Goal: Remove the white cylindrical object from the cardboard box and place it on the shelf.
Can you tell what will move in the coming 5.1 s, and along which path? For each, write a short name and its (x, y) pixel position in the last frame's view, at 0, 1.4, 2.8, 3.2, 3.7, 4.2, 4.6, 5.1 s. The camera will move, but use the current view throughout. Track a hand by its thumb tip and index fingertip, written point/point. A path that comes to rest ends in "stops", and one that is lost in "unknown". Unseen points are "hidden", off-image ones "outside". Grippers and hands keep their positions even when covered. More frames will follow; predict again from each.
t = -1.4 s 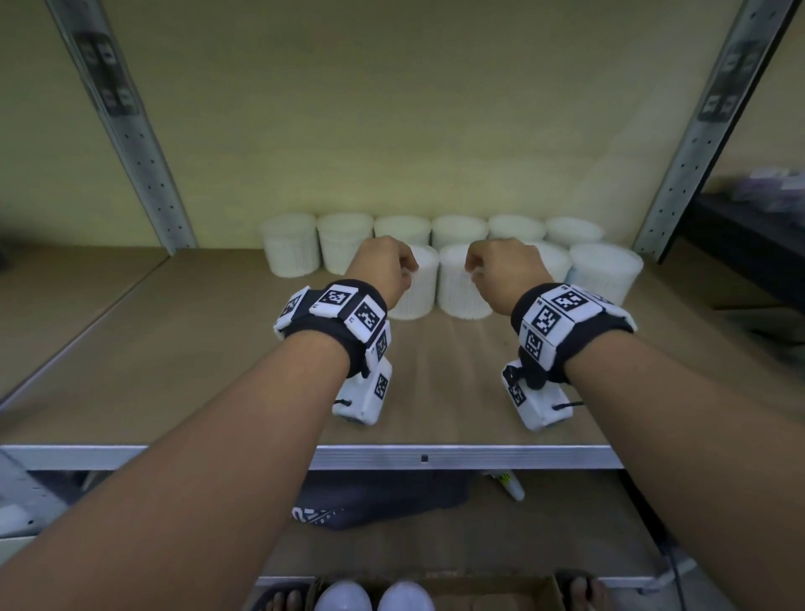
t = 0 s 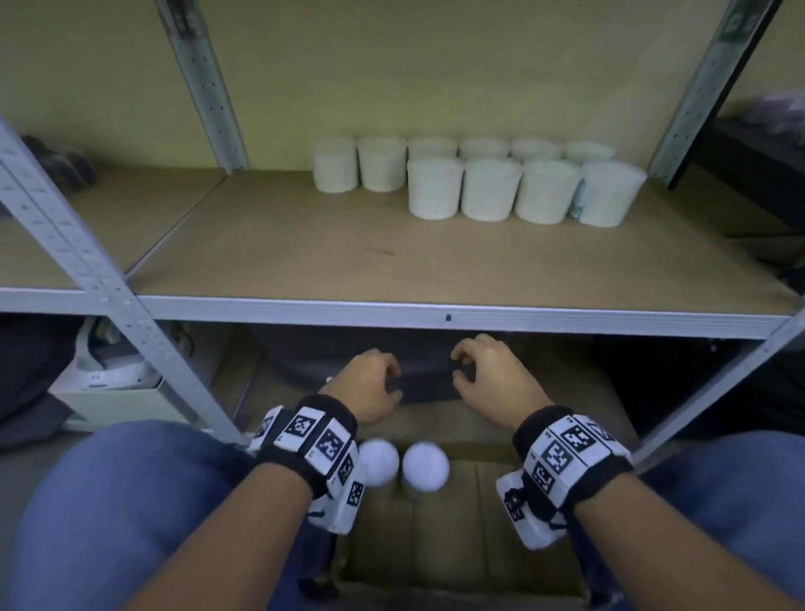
white cylindrical tub: (376, 462) (387, 472) (451, 317) (438, 255) (431, 258) (433, 254) (406, 246) (332, 224)
white cylindrical tub: (425, 466) (418, 473) (522, 323) (498, 262) (486, 263) (490, 260) (466, 249) (387, 222)
left hand: (401, 391)/(400, 374) (395, 488)/(388, 446) (472, 332)/(473, 258) (462, 262)/(450, 206) (453, 263)/(441, 211) (438, 234)/(437, 229) (409, 225)/(410, 221) (330, 206)/(330, 203)
right hand: (455, 370)/(450, 357) (407, 488)/(414, 448) (502, 325)/(508, 267) (480, 256)/(491, 212) (465, 249)/(479, 210) (494, 244)/(495, 239) (465, 235)/(464, 227) (383, 206)/(383, 200)

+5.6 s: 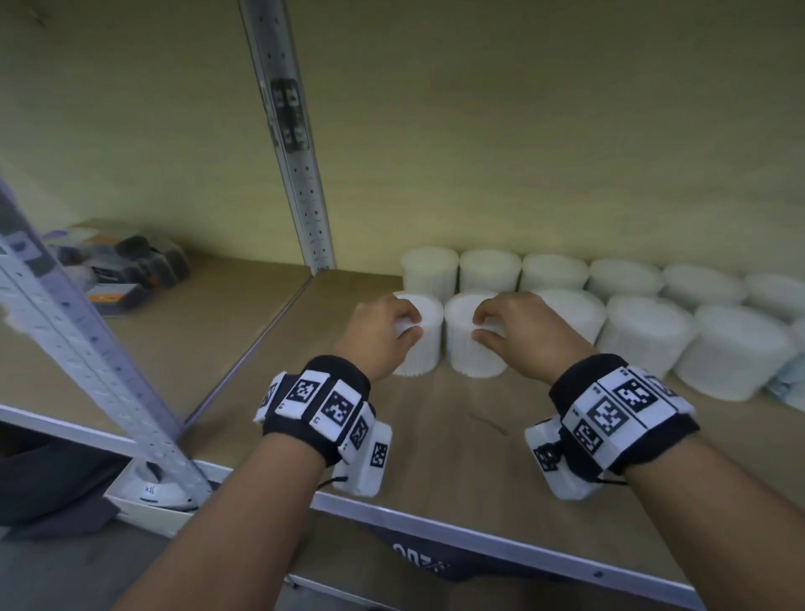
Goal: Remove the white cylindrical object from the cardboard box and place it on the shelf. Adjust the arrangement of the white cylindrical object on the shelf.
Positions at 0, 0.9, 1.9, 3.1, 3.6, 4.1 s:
white cylindrical tub: (418, 334) (429, 314) (422, 312) stops
white cylindrical tub: (474, 335) (482, 318) stops
white cylindrical tub: (792, 372) (792, 372) (792, 372) outside stops
left hand: (420, 324)/(419, 316) (438, 305)/(433, 293) (792, 322)/(753, 286) (772, 337)/(735, 305) stops
right hand: (472, 327)/(473, 316) (498, 305)/(497, 285) outside outside outside outside

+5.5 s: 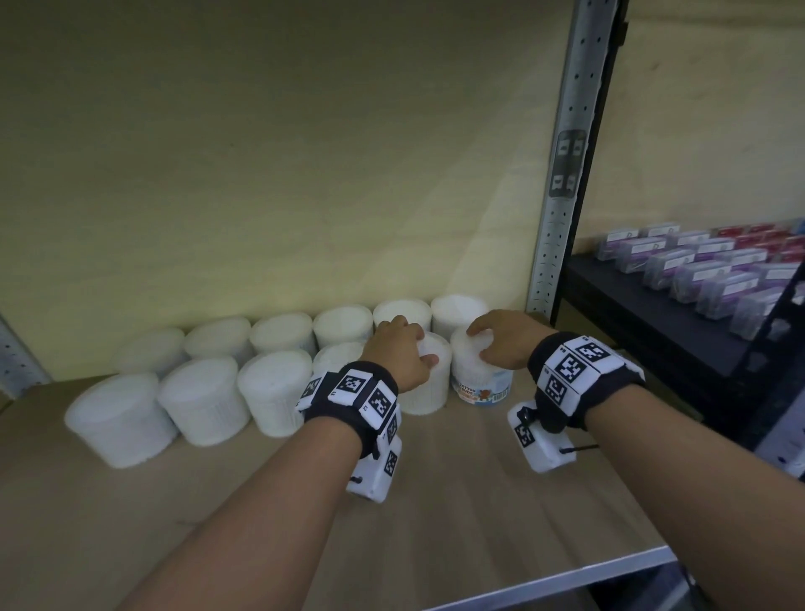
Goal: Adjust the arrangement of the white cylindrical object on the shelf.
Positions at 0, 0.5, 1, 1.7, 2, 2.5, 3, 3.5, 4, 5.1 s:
left hand: (435, 355)/(419, 333) (435, 354)/(419, 332) (434, 354)/(420, 332) (435, 354)/(421, 333) (430, 358)/(426, 333) (431, 332)/(425, 321) (437, 350)/(419, 331) (432, 343)/(429, 324) (438, 353)/(420, 332) (435, 354)/(420, 330)
right hand: (482, 348)/(470, 327) (462, 346)/(479, 325) (470, 329)/(482, 310) (467, 348)/(474, 320) (467, 347)/(477, 322) stops

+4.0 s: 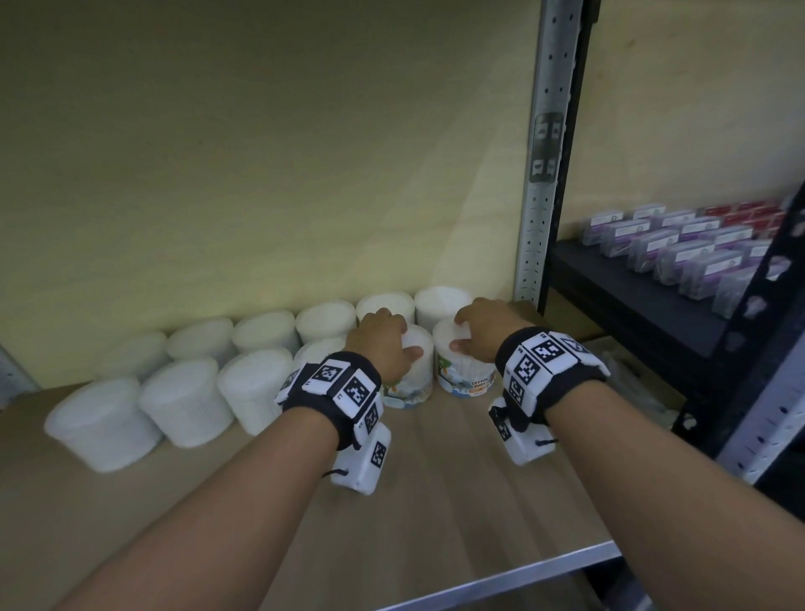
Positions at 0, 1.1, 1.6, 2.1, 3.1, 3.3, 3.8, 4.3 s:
white cylindrical tub: (405, 368) (404, 367) (406, 368) (417, 397) (459, 500) (459, 500) (454, 505) (454, 505)
white cylindrical tub: (463, 358) (463, 357) (464, 358) (481, 387) (545, 484) (544, 484) (533, 506) (533, 506)
left hand: (420, 345)/(402, 325) (417, 347)/(402, 323) (419, 349)/(403, 327) (433, 377)/(415, 352) (484, 480)/(460, 436) (485, 479)/(460, 435) (411, 442)/(399, 395) (259, 395)/(251, 366)
right hand: (450, 338)/(462, 318) (450, 338)/(462, 316) (450, 341)/(462, 318) (465, 370)/(479, 346) (531, 467)/(532, 419) (530, 463)/(532, 418) (485, 423)/(485, 399) (318, 368)/(334, 352)

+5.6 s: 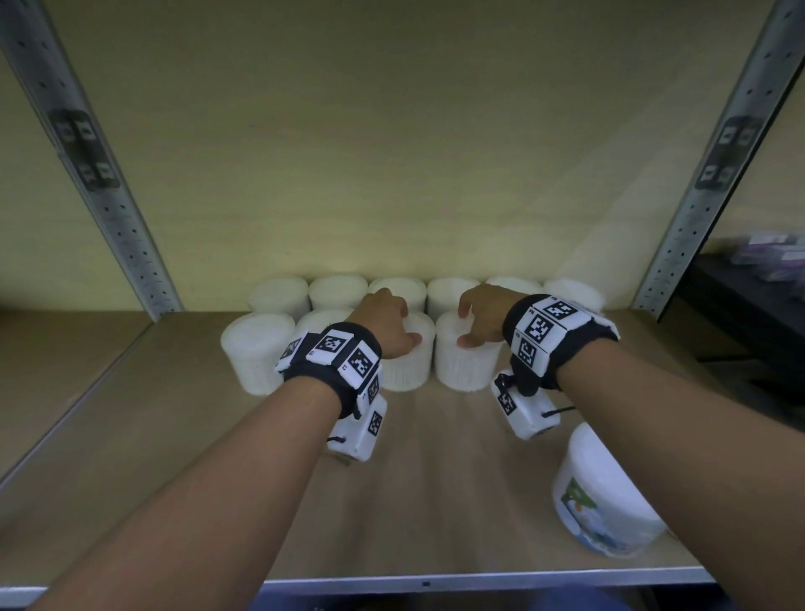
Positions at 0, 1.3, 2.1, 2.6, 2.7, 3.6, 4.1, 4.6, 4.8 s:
left hand: (420, 333)/(403, 307) (419, 335)/(403, 310) (419, 334)/(403, 310) (419, 335)/(403, 311) (420, 335)/(404, 311) (420, 335)/(404, 309) (417, 336)/(407, 311) (406, 334)/(420, 308) (427, 326)/(411, 300)
right hand: (458, 336)/(469, 311) (465, 333)/(450, 306) (464, 333)/(455, 308) (456, 334)/(468, 310) (462, 340)/(461, 309) (464, 341)/(459, 305) (463, 339)/(459, 303) (463, 339)/(462, 307) (464, 338)/(466, 312)

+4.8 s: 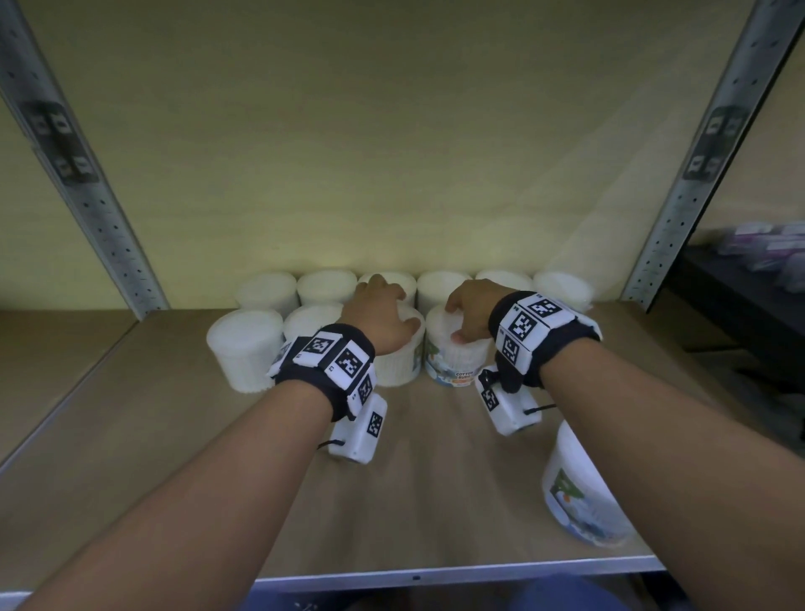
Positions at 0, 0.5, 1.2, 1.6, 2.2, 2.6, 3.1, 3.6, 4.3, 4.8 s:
white cylindrical tub: (394, 349) (394, 348) (396, 349) (395, 348) (395, 347) (395, 347) (395, 347) (390, 362) (392, 459) (408, 482)
white cylindrical tub: (455, 346) (455, 347) (456, 348) (455, 347) (456, 348) (456, 348) (456, 348) (456, 363) (482, 465) (504, 489)
left hand: (416, 320)/(400, 295) (409, 330)/(404, 300) (416, 325)/(395, 304) (390, 326)/(411, 308) (414, 326)/(396, 304) (401, 329)/(407, 303) (401, 333)/(407, 305) (400, 348)/(406, 319) (412, 455)/(415, 406) (433, 484)/(435, 434)
right hand: (453, 332)/(456, 305) (451, 331)/(456, 305) (448, 331)/(456, 307) (448, 333)/(455, 307) (449, 331)/(456, 307) (450, 331)/(457, 305) (450, 334)/(453, 302) (451, 354)/(452, 318) (483, 467)/(470, 407) (498, 495)/(490, 428)

